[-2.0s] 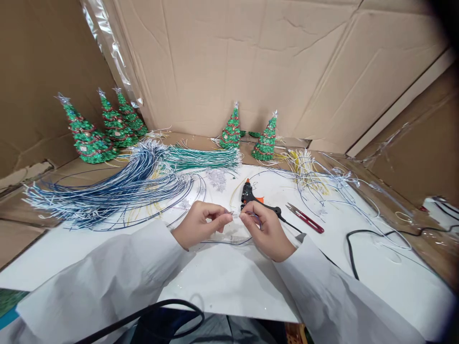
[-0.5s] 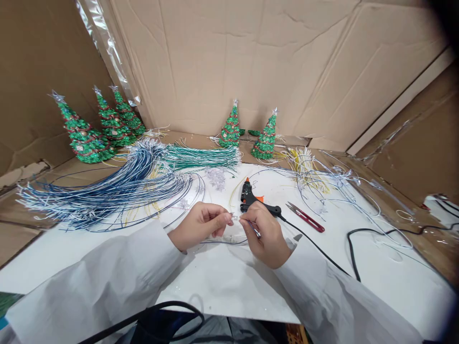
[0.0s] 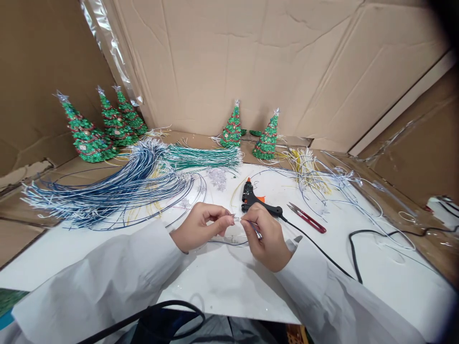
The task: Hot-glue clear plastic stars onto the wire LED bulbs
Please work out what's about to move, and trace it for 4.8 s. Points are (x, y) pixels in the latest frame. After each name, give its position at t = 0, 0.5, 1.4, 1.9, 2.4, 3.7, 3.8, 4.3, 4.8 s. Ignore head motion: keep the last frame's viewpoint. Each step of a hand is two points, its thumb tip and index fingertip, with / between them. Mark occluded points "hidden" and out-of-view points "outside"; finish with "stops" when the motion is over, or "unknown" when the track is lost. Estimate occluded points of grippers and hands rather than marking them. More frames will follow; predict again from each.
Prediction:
black and orange hot glue gun: (250, 196) (250, 196) (250, 196) (250, 196) (250, 196) (248, 197) (249, 195) (275, 176) (274, 182)
clear plastic star: (235, 218) (235, 220) (227, 204) (184, 167) (196, 174) (188, 195) (187, 197) (165, 164) (168, 157)
blue and white LED wire: (243, 242) (243, 243) (245, 229) (289, 213) (312, 177) hidden hidden hidden hidden
left hand: (237, 218)/(223, 237) (236, 219)/(223, 236) (232, 210)/(224, 218) (182, 162)/(189, 168) (194, 170)/(198, 178) (186, 204)/(193, 198) (185, 207)/(192, 201) (168, 154)/(171, 168) (164, 153)/(171, 155)
right hand: (244, 222)/(244, 228) (244, 223)/(244, 230) (244, 203)/(245, 209) (279, 180)/(281, 194) (324, 178)/(318, 182) (253, 205)/(251, 197) (254, 201)/(252, 195) (273, 184)/(260, 183) (260, 192)/(259, 192)

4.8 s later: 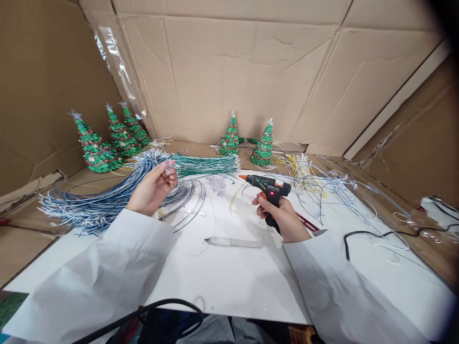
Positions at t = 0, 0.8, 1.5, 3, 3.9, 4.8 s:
black and orange hot glue gun: (268, 187) (255, 203) (256, 204) (256, 206) (254, 206) (249, 208)
clear plastic star: (171, 166) (215, 202) (217, 201) (217, 202) (216, 199) (196, 194)
blue and white LED wire: hidden hidden hidden hidden (200, 186) (205, 196)
left hand: (168, 163)/(174, 164) (214, 201)/(212, 201) (216, 202)/(211, 202) (218, 202)/(213, 204) (217, 200)/(211, 201) (203, 197)/(200, 195)
right hand: (258, 197)/(257, 197) (245, 211)/(252, 217) (251, 215)/(255, 218) (246, 213)/(248, 210) (247, 210)/(248, 210) (254, 219)/(254, 206)

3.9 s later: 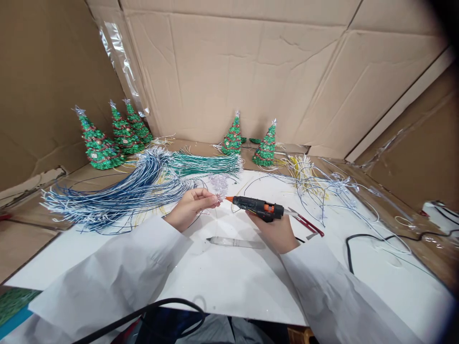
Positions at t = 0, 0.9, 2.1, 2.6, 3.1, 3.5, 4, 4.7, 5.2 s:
black and orange hot glue gun: (258, 206) (252, 208) (245, 204) stops
clear plastic star: (219, 199) (198, 193) (237, 231) (238, 233) (227, 209) (230, 212) (233, 215) stops
blue and white LED wire: (203, 185) (207, 195) (246, 188) (253, 198) (240, 235) (241, 237) stops
left hand: (220, 199)/(214, 200) (205, 196)/(202, 194) (237, 235)/(240, 231) (238, 237)/(242, 232) (229, 211)/(226, 208) (232, 216)/(229, 211) (234, 219)/(232, 214) stops
right hand: (249, 211)/(250, 210) (255, 219)/(255, 207) (254, 199)/(249, 184) (256, 201)/(250, 199) (246, 215)/(241, 216) (246, 216)/(242, 218) (245, 217)/(243, 224) stops

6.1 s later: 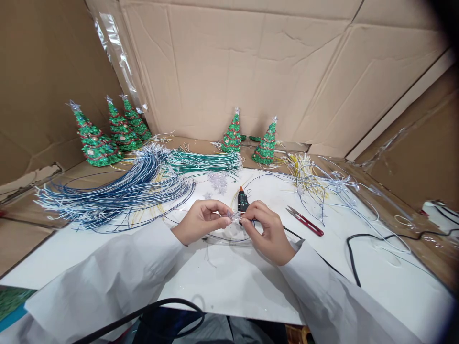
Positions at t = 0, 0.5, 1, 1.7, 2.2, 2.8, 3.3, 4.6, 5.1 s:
black and orange hot glue gun: (242, 203) (242, 203) (242, 203) (242, 203) (242, 203) (242, 203) (242, 203) (260, 193) (257, 195)
clear plastic star: (234, 217) (234, 217) (234, 217) (228, 209) (271, 186) (339, 179) hidden hidden hidden
blue and white LED wire: (241, 239) (242, 239) (241, 239) (242, 236) (258, 211) (291, 191) hidden hidden hidden
left hand: (235, 223)/(233, 217) (235, 223)/(233, 217) (234, 223)/(233, 217) (227, 209)/(228, 206) (217, 193)/(223, 188) (191, 174)/(191, 174) (210, 197)/(215, 195) (220, 199)/(216, 193) (221, 202)/(217, 198)
right hand: (245, 219)/(246, 228) (244, 219)/(245, 228) (244, 219)/(245, 229) (243, 216)/(238, 215) (272, 186)/(269, 186) (310, 182)/(327, 174) (262, 206)/(252, 198) (269, 195)/(259, 204) (266, 197)/(261, 206)

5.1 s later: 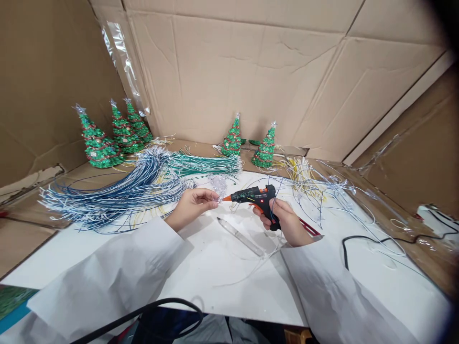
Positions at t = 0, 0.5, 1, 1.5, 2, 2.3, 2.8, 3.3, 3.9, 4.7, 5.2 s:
black and orange hot glue gun: (257, 197) (257, 197) (257, 195) (257, 196) (256, 195) (249, 199) (237, 208) stops
clear plastic star: (219, 199) (219, 199) (218, 197) (219, 200) (217, 195) (215, 194) (216, 192) (231, 213) (235, 216) stops
blue and white LED wire: (268, 254) (268, 254) (268, 254) (268, 255) (267, 254) (264, 253) (264, 251) (258, 240) (254, 245) stops
left hand: (221, 204)/(217, 200) (221, 204)/(218, 200) (221, 201)/(216, 196) (222, 204)/(217, 200) (219, 200)/(215, 196) (216, 196)/(212, 192) (217, 197)/(213, 193) (232, 219)/(227, 212) (235, 223)/(230, 215) stops
right hand: (265, 199)/(260, 208) (267, 196)/(264, 208) (266, 197)/(256, 207) (267, 198)/(261, 205) (266, 197)/(255, 210) (256, 205)/(248, 206) (256, 206)/(246, 196) (250, 208)/(248, 209) (247, 213)/(245, 216) (245, 216)/(243, 221) (245, 218)/(244, 223)

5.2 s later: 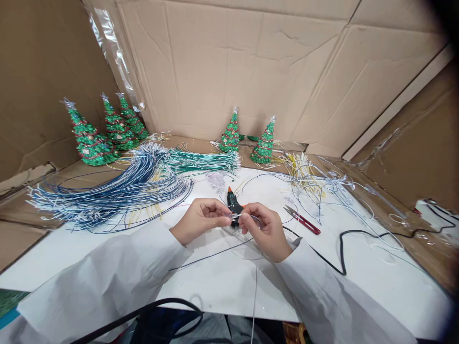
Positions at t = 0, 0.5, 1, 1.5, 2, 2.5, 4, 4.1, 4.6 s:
blue and white LED wire: (250, 240) (251, 240) (251, 240) (252, 243) (256, 248) (257, 252) (254, 256) stops
left hand: (234, 224)/(231, 215) (235, 225)/(231, 218) (235, 226)/(231, 217) (234, 218)/(233, 214) (235, 230)/(235, 206) (232, 216)/(233, 215) (236, 222)/(231, 235) stops

